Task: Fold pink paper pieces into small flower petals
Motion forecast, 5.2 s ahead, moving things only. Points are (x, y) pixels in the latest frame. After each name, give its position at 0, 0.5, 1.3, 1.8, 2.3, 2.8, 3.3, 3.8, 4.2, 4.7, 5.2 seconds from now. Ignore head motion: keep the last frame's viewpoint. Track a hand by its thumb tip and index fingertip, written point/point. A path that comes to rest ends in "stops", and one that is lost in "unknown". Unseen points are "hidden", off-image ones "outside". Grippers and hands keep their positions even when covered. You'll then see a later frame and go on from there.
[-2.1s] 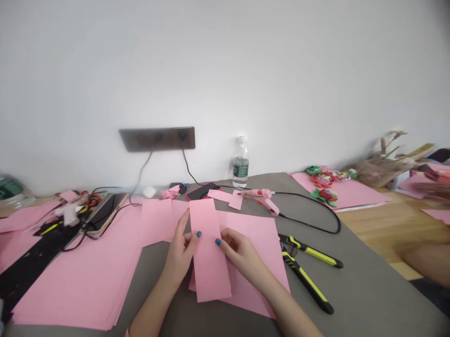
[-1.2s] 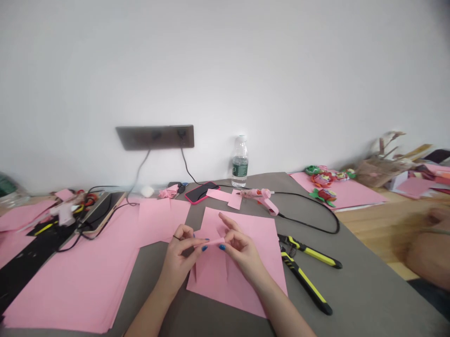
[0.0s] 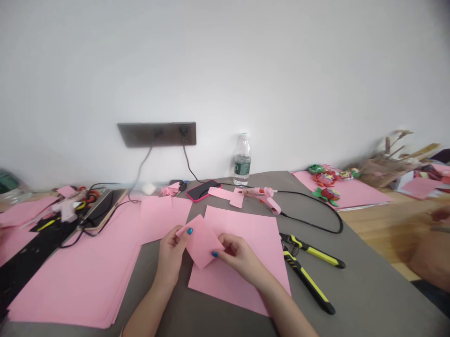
pink paper piece (petal paper): (202, 242) (206, 247) (207, 248) (209, 242) (215, 257) (217, 281) (218, 279) (216, 277) (215, 274) (219, 258) (205, 261)
left hand: (190, 228)/(191, 239) (203, 237)/(207, 235) (202, 236)/(208, 235) (194, 232)/(198, 233) (200, 239)/(204, 243) (210, 251)/(205, 262) (204, 250)/(209, 261) (206, 247)/(202, 261) (205, 246)/(201, 259) (198, 240)/(195, 257) (193, 242)/(207, 232)
right hand: (212, 250)/(219, 255) (218, 238)/(223, 246) (221, 235)/(225, 247) (224, 231)/(231, 246) (224, 234)/(227, 244) (214, 245)/(221, 254) (215, 251)/(217, 253) (217, 247)/(219, 250) (215, 241)/(216, 247) (220, 237)/(229, 247) (211, 252)/(220, 269)

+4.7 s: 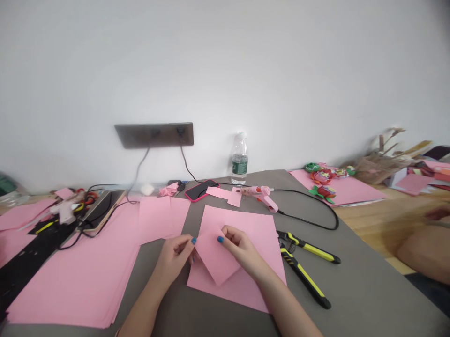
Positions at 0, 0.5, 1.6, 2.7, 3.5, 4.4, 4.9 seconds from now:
pink paper piece (petal paper): (217, 256) (204, 259) (217, 277) (211, 267) (216, 279) (219, 264) (208, 259)
left hand: (196, 239)/(193, 256) (191, 240)/(205, 231) (211, 270)/(215, 256) (201, 245)/(206, 237) (205, 249)/(208, 258) (202, 241)/(195, 255) (189, 236)/(204, 244)
right hand: (218, 235)/(226, 245) (209, 250)/(218, 267) (223, 238)/(227, 247) (211, 242)/(215, 244) (210, 249)/(210, 251) (220, 234)/(222, 243) (212, 251)/(227, 257)

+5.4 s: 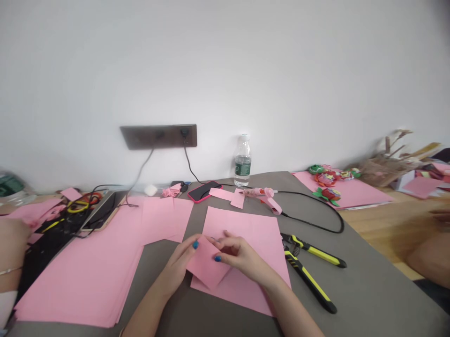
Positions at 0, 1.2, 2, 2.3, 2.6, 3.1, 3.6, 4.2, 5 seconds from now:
pink paper piece (petal paper): (208, 263) (204, 252) (219, 292) (222, 293) (221, 291) (223, 251) (228, 249) (260, 233) (218, 244)
pink paper piece (flat rectangle): hidden hidden hidden hidden hidden (195, 278) (198, 280) (198, 278) (192, 224)
left hand: (199, 241)/(211, 239) (185, 234)/(202, 230) (216, 271)/(205, 284) (214, 263)/(197, 277) (212, 261)/(196, 276) (203, 244)/(194, 258) (211, 261)/(210, 259) (207, 254)/(207, 258) (198, 242)/(196, 222)
right hand: (212, 257)/(217, 261) (218, 243)/(222, 252) (219, 269)/(212, 266) (212, 262)/(226, 277) (212, 256)/(223, 272) (239, 234)/(245, 246) (246, 229)/(252, 252) (269, 221)/(265, 234) (231, 243)/(226, 250)

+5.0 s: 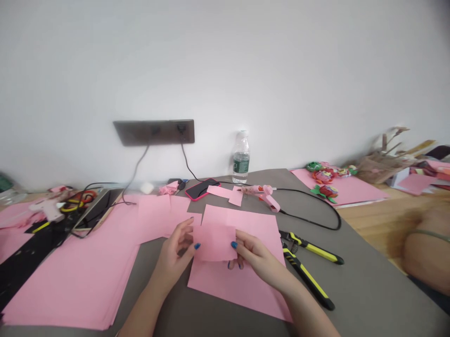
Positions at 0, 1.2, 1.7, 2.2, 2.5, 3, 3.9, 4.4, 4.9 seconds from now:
pink paper piece (petal paper): (216, 242) (216, 261) (220, 262) (217, 261) (213, 235) (201, 207) (203, 209) (205, 209) (206, 206)
left hand: (196, 240)/(194, 220) (203, 248)/(206, 253) (197, 246)/(208, 246) (207, 248)/(212, 247) (208, 219)/(211, 216) (198, 197)/(202, 194) (200, 200)/(202, 190) (204, 202)/(207, 203) (202, 204)/(203, 203)
right hand: (230, 241)/(224, 248) (219, 242)/(216, 245) (228, 243)/(221, 252) (225, 244)/(213, 242) (212, 218)/(215, 226) (206, 199)/(204, 208) (207, 200)/(208, 207) (207, 199)/(208, 206) (209, 196)/(211, 203)

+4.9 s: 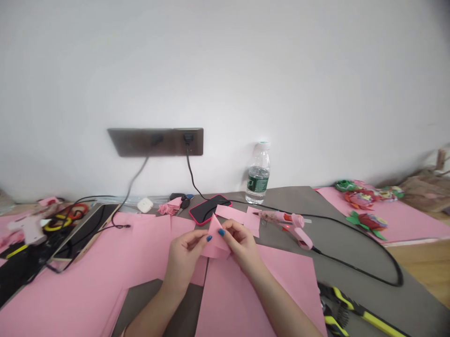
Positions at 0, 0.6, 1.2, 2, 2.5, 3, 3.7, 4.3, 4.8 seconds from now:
pink paper piece (petal paper): (215, 240) (219, 239) (220, 237) (222, 250) (220, 252) (217, 252) (223, 234) (205, 236) (225, 263)
left hand: (210, 236)/(211, 233) (212, 233)/(215, 244) (216, 240)/(220, 235) (215, 248)/(218, 253) (215, 242)/(217, 248) (214, 241)/(219, 241) (208, 243)/(221, 240) (203, 235)/(204, 223) (217, 247)/(217, 255)
right hand: (220, 227)/(221, 234) (222, 225)/(223, 232) (223, 226)/(225, 233) (223, 224)/(222, 230) (225, 224)/(221, 228) (229, 221)/(223, 227) (236, 222)/(216, 223) (220, 228)/(220, 227) (218, 231)/(221, 234)

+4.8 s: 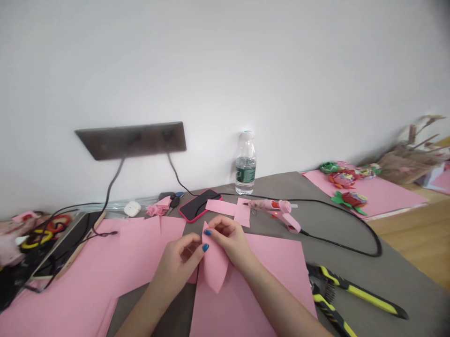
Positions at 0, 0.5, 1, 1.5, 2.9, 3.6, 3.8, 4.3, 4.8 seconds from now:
pink paper piece (petal paper): (214, 259) (214, 268) (210, 266) (195, 243) (207, 236) (211, 234) stops
left hand: (206, 244)/(208, 252) (209, 249)/(206, 260) (207, 245)/(203, 259) (190, 231)/(189, 243) (185, 237)/(181, 242) (191, 234)/(182, 241) (190, 233)/(182, 238) (189, 233)/(183, 234) (189, 237)/(187, 237)
right hand: (205, 229)/(209, 230) (204, 229)/(207, 237) (205, 228)/(204, 235) (201, 236)/(204, 238) (212, 227)/(207, 229) (214, 227)/(220, 235) (216, 226)/(222, 229) stops

